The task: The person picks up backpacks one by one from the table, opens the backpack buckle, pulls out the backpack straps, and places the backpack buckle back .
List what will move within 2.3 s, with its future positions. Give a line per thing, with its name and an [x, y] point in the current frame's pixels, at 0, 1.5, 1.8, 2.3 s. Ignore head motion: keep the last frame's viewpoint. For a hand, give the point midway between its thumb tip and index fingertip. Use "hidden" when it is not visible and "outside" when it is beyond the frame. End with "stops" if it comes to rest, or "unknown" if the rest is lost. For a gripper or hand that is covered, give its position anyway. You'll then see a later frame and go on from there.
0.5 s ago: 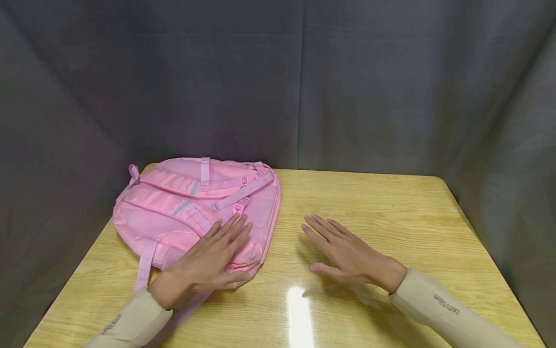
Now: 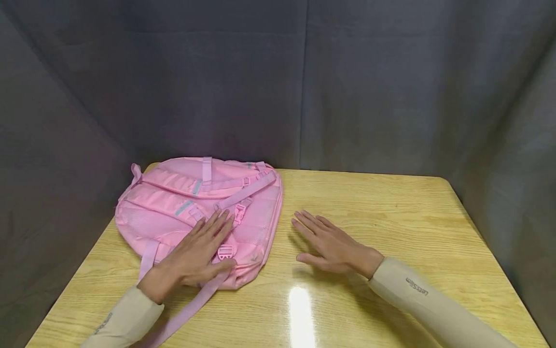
right hand: [295, 235] [260, 225] stops

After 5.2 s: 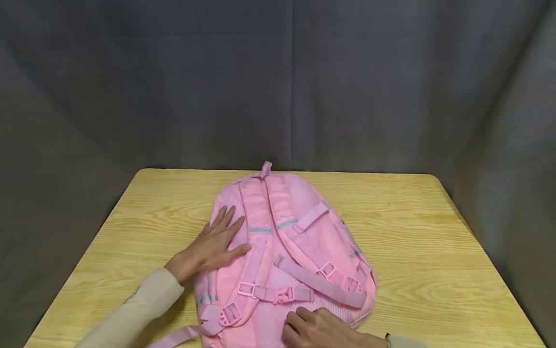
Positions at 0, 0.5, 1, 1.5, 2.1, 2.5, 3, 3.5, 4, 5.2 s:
right hand: [289, 332] [290, 331] [288, 330] [286, 330] [293, 310] [298, 288] [297, 288] [289, 288] [289, 285] [291, 273]

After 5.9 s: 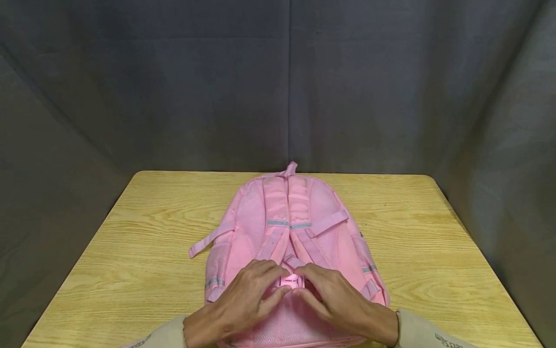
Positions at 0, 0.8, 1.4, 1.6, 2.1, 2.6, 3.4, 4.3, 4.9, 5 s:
left hand: [291, 276] [289, 276] [288, 277] [291, 280] [297, 292] [296, 288] [296, 271] [291, 276] stops
right hand: [293, 277] [297, 278] [302, 276] [302, 276] [299, 276] [298, 276] [295, 279] [298, 278] [305, 284] [305, 285]

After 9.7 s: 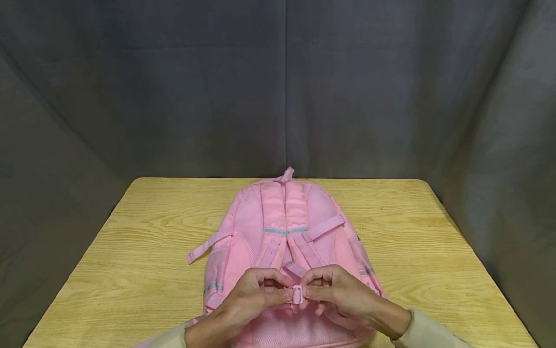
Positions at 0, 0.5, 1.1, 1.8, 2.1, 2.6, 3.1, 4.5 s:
right hand: [302, 287] [303, 285] [302, 288] [302, 286] [302, 288] [303, 287] [302, 288] [309, 298]

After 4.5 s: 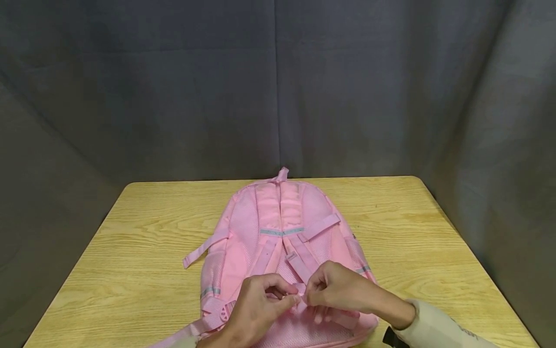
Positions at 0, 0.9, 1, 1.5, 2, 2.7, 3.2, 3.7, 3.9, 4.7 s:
left hand: [299, 290] [295, 278] [295, 276] [293, 272] [292, 272] [296, 279] [292, 274] [290, 269] [289, 268] [293, 276]
right hand: [306, 298] [303, 288] [303, 286] [301, 284] [300, 283] [302, 287] [300, 282] stops

